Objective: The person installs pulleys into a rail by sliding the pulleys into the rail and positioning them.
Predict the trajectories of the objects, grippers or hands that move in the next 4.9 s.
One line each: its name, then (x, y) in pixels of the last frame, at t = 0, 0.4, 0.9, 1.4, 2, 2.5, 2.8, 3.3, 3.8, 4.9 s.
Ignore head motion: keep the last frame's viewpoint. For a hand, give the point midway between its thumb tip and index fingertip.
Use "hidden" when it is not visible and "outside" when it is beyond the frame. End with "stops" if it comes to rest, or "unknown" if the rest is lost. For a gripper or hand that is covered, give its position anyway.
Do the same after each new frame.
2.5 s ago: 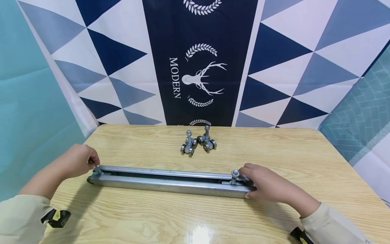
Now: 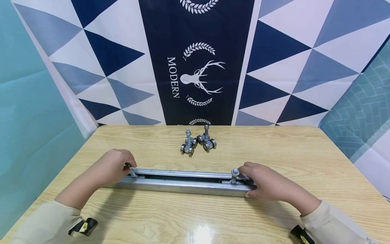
metal four-wheel pulley with bolt: (133, 175) (140, 175) (150, 176) (158, 177) (164, 177) (169, 177) (172, 177) (176, 177) (180, 178) (190, 179)
left hand: (139, 169) (147, 170) (156, 171) (164, 171) (171, 171) (176, 171) (179, 171) (183, 172) (188, 172) (199, 173)

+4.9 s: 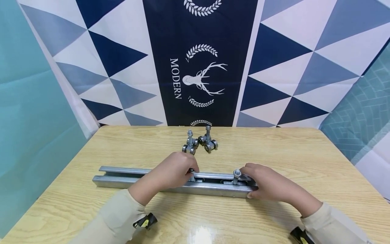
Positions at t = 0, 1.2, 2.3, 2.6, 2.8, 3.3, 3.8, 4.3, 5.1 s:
metal four-wheel pulley with bolt: (192, 179) (200, 179) (196, 179) stops
metal four-wheel pulley with bolt: (190, 144) (190, 144) (190, 144) (190, 144) (190, 144) (190, 144) (190, 144) (190, 147) (181, 151)
left hand: (201, 173) (208, 174) (203, 173) (204, 173) (201, 170) (197, 149) (199, 138) (199, 137) (191, 142)

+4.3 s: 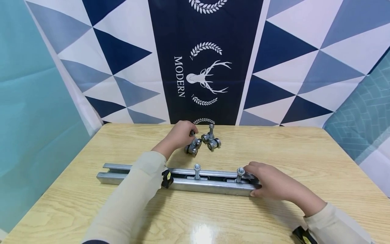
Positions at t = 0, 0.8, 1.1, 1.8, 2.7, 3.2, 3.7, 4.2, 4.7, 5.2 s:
metal four-wheel pulley with bolt: (193, 145) (185, 149) (181, 149) (160, 148) (129, 152) (112, 154) (99, 157) (92, 161) (90, 164) (96, 169)
left hand: (203, 135) (195, 140) (190, 139) (167, 137) (133, 140) (116, 142) (102, 146) (93, 150) (92, 154) (99, 160)

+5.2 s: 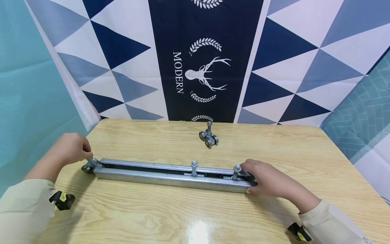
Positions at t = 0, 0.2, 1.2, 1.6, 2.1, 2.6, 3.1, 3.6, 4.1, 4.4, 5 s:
metal four-wheel pulley with bolt: (92, 165) (94, 166) (100, 166) (103, 166) (112, 166) (120, 166) (126, 167) (132, 168) (139, 169) (143, 168) (148, 169)
left hand: (96, 156) (99, 156) (106, 158) (110, 159) (119, 159) (126, 160) (132, 161) (139, 162) (146, 162) (149, 163) (155, 164)

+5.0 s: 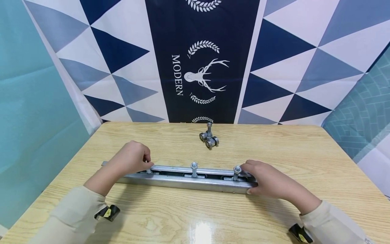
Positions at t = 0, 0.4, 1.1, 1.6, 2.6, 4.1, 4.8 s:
metal four-wheel pulley with bolt: (209, 138) (209, 138) (209, 138) (209, 138) (209, 138) (205, 143) (195, 138)
left hand: (156, 166) (160, 166) (163, 165) (179, 158) (212, 128) (213, 131) (201, 128)

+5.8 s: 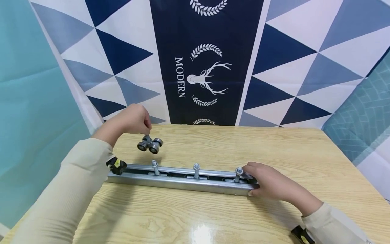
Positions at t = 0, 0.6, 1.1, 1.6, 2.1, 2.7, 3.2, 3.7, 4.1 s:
metal four-wheel pulley with bolt: (149, 143) (127, 149) (107, 158) (94, 163) (84, 166) (91, 171) (96, 170) (101, 170) (106, 169)
left hand: (154, 131) (130, 137) (111, 146) (96, 152) (86, 155) (93, 160) (102, 160) (107, 160) (111, 161)

